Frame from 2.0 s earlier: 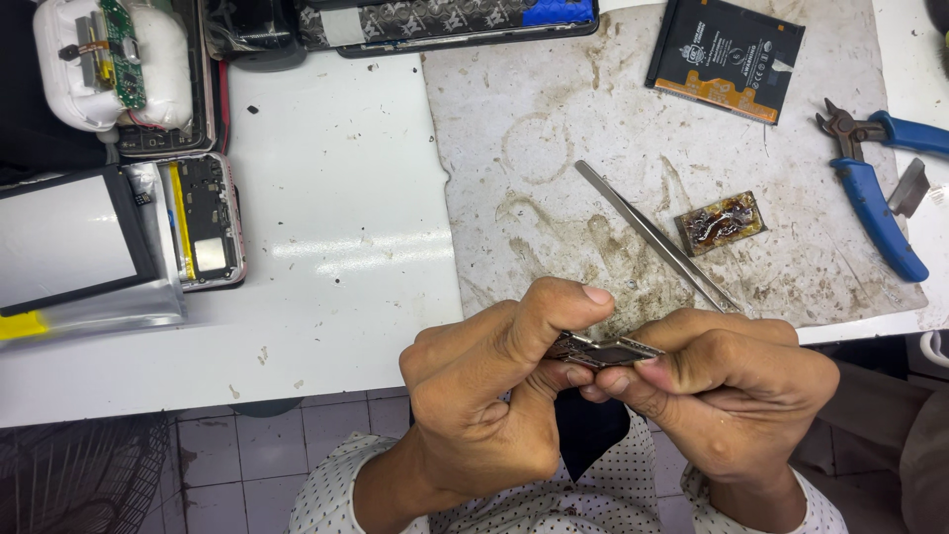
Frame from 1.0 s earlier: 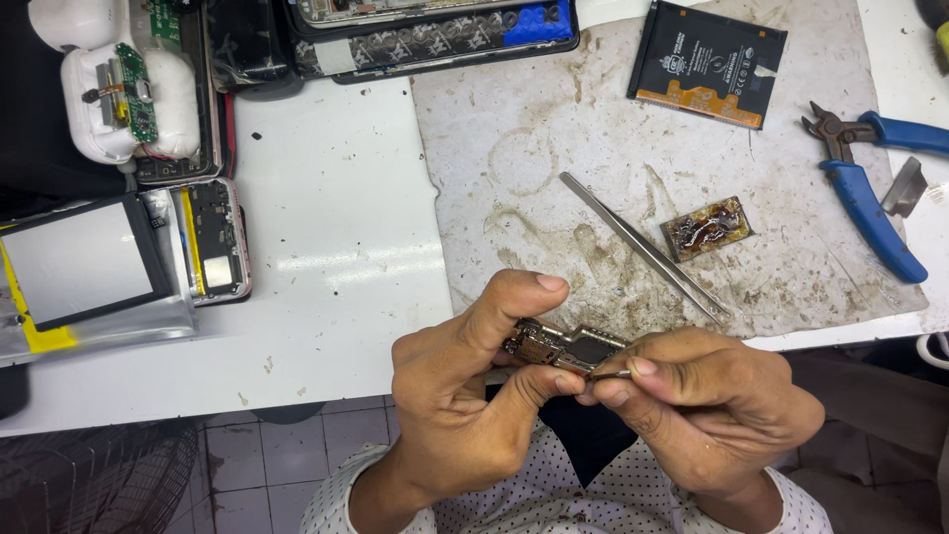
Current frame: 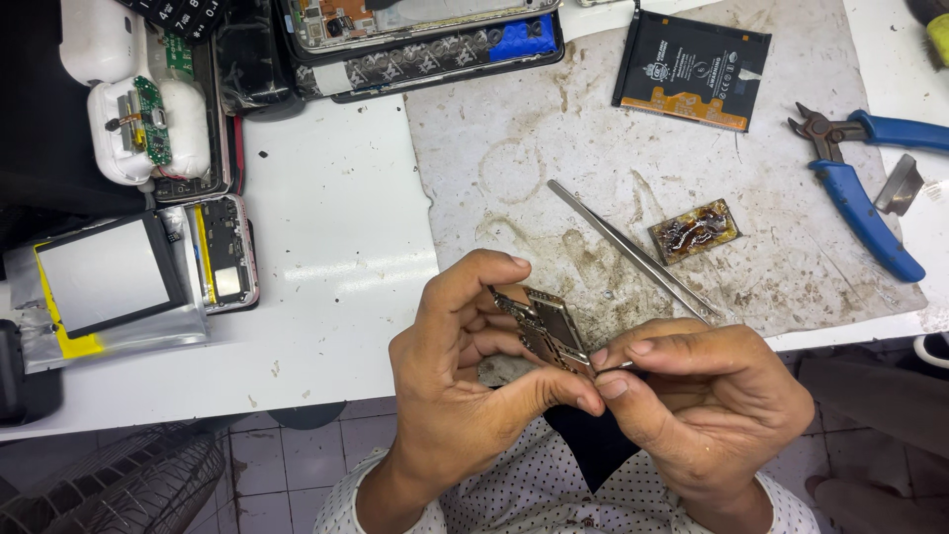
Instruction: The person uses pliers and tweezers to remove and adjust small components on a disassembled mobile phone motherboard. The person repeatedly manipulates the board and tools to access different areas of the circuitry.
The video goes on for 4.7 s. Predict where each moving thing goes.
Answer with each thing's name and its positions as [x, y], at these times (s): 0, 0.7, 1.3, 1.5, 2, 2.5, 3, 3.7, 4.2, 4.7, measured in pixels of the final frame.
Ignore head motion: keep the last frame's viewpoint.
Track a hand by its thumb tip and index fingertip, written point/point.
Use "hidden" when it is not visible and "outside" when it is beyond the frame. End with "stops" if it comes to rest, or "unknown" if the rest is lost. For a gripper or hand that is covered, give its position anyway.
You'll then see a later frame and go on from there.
small metal pry blade: [615, 368] [610, 349] [615, 353] [621, 352] [622, 344] [625, 351] [619, 352] [616, 352] [614, 352] [610, 358]
left hand: [593, 387]/[520, 262] [611, 409]/[546, 228] [593, 369]/[551, 255] [596, 371]/[548, 254] [596, 367]/[549, 282] [595, 363]/[547, 286] [591, 373]/[549, 294] [575, 356]/[549, 287] [570, 350]/[551, 286] [556, 345]/[555, 311]
right hand: [619, 367]/[649, 346] [614, 352]/[649, 325] [635, 355]/[662, 332] [643, 352]/[669, 338] [640, 350]/[664, 334] [637, 354]/[671, 344] [634, 356]/[665, 345] [632, 358]/[661, 351] [609, 358]/[638, 357] [595, 356]/[627, 361]

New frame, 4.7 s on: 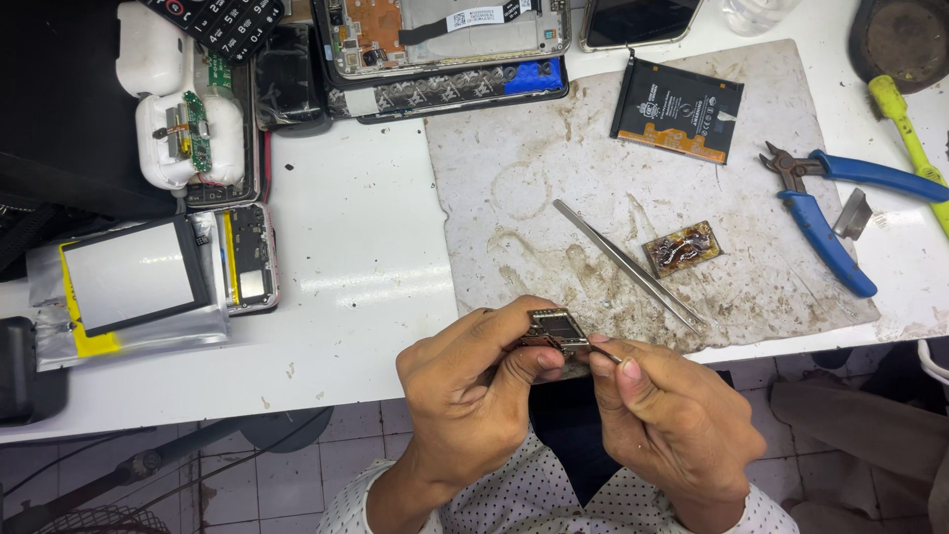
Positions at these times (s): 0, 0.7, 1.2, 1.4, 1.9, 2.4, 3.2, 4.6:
phone motherboard: [556, 331] [549, 327] [549, 329] [550, 330] [546, 328] [537, 329] [537, 338] [558, 298]
small metal pry blade: [605, 353] [602, 338] [602, 336] [605, 335] [598, 346] [593, 333] [696, 274] [748, 214]
blue-handled cutting pliers: [826, 194] [826, 194] [826, 194] [826, 194] [826, 194] [826, 194] [826, 194] [726, 375]
left hand: [561, 336]/[560, 306] [560, 334]/[556, 303] [564, 333]/[555, 308] [562, 330]/[554, 304] [555, 335]/[549, 300] [547, 331]/[538, 308] [547, 349]/[538, 308] [576, 335]/[541, 250]
right hand: [592, 354]/[620, 354] [603, 341]/[624, 367] [608, 346]/[620, 354] [614, 342]/[637, 359] [585, 355]/[614, 350] [596, 338]/[613, 361] [710, 282]/[733, 265] [716, 361]/[755, 303]

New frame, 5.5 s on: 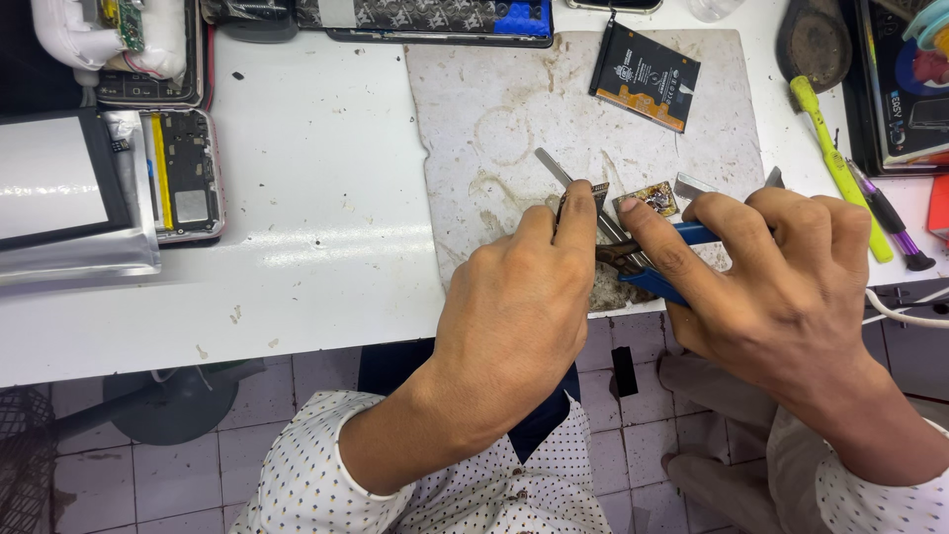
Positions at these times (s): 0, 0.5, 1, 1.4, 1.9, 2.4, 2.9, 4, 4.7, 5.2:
phone motherboard: [584, 205] [593, 199] [589, 197] [593, 199] [594, 205] [600, 206] [582, 230] [586, 237] [577, 244] [577, 246]
blue-handled cutting pliers: [655, 261] [656, 267] [654, 267] [652, 270] [654, 272] [655, 269] [755, 240] [755, 183] stops
long steel tweezers: [605, 220] [605, 220] [605, 220] [605, 220] [605, 220] [605, 220] [605, 220] [605, 220] [722, 333] [709, 341]
left hand: [565, 269]/[572, 186] [553, 269]/[576, 178] [544, 276]/[570, 181] [545, 281]/[572, 178] [547, 280]/[574, 180] [552, 275]/[578, 178] [587, 282]/[584, 183] [590, 277]/[584, 180] [579, 295]/[578, 190] [575, 302]/[574, 201]
right hand: [679, 254]/[634, 205] [662, 268]/[640, 206] [685, 265]/[638, 201] [686, 267]/[641, 200] [689, 269]/[644, 201] [690, 280]/[645, 209] [703, 263]/[760, 170] [623, 245]/[661, 223] [637, 292]/[677, 281] [632, 294]/[683, 288]

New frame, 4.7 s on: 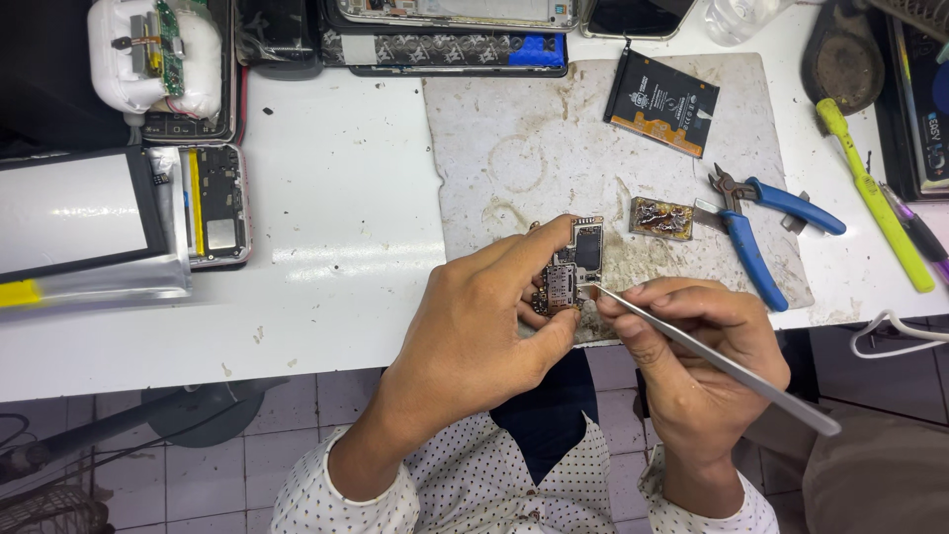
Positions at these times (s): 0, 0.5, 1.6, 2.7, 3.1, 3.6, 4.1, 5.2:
phone motherboard: [571, 267] [574, 270] [562, 276] [562, 267] [565, 275] [565, 289] [562, 266] [543, 245]
long steel tweezers: [715, 357] [703, 365] [694, 293] [711, 333] [699, 310] [682, 288] [705, 309] [721, 324]
left hand: [572, 317]/[573, 215] [568, 323]/[569, 225] [548, 318]/[572, 234] [557, 309]/[575, 217] [550, 315]/[567, 232] [549, 322]/[572, 258] [551, 308]/[570, 221] [555, 290]/[554, 200]
right hand: [630, 315]/[669, 305] [627, 317]/[676, 313] [619, 300]/[644, 293] [622, 307]/[670, 307] [622, 307]/[660, 307] [623, 305]/[659, 295] [636, 297]/[669, 274] [664, 340]/[668, 294]

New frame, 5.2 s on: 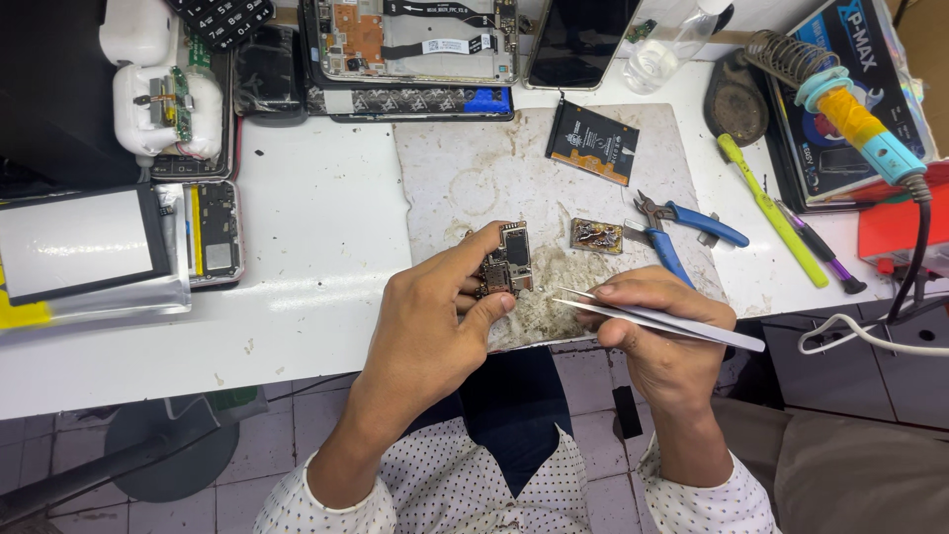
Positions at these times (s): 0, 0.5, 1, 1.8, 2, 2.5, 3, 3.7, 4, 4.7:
long steel tweezers: [658, 319] [683, 321] [629, 353] [603, 367] [610, 365] [635, 368] [678, 374] [774, 348] [751, 346] [712, 345]
left hand: [515, 295]/[508, 221] [508, 288]/[468, 194] [600, 352]/[598, 325] [595, 360]/[591, 352] [577, 345]/[573, 338] [578, 350]/[574, 330] [593, 416]/[610, 427] [555, 438]/[539, 453] [501, 408]/[497, 415] [494, 394]/[493, 391]
right hand: [607, 331]/[609, 294] [691, 328]/[678, 298] [626, 361]/[641, 328] [606, 377]/[606, 368] [645, 374]/[650, 358] [657, 349]/[626, 340] [695, 344]/[669, 344] [770, 347]/[753, 343] [755, 339]/[742, 331] [726, 337]/[712, 302]

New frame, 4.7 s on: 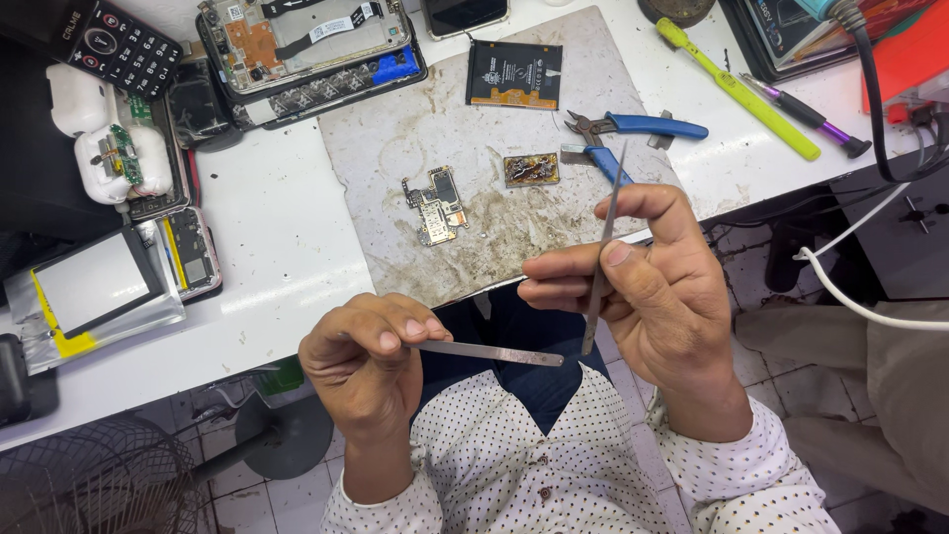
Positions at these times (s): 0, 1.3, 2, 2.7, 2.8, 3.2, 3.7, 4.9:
long steel tweezers: [603, 255] [462, 321] [444, 322] [443, 316] [442, 319] [441, 324] [440, 321] [436, 315]
left hand: [397, 345]/[395, 342] [446, 317]/[438, 288] [387, 299]/[392, 281] [389, 301]/[393, 280] [391, 305]/[396, 286] [388, 314]/[399, 291] [359, 329]/[402, 296] [433, 324]/[421, 279]
right hand: [623, 244]/[611, 211] [474, 331]/[471, 309] [530, 339]/[509, 330] [515, 352]/[508, 326] [512, 351]/[504, 323] [506, 353]/[500, 341] [502, 351]/[495, 336] [506, 342]/[510, 321]

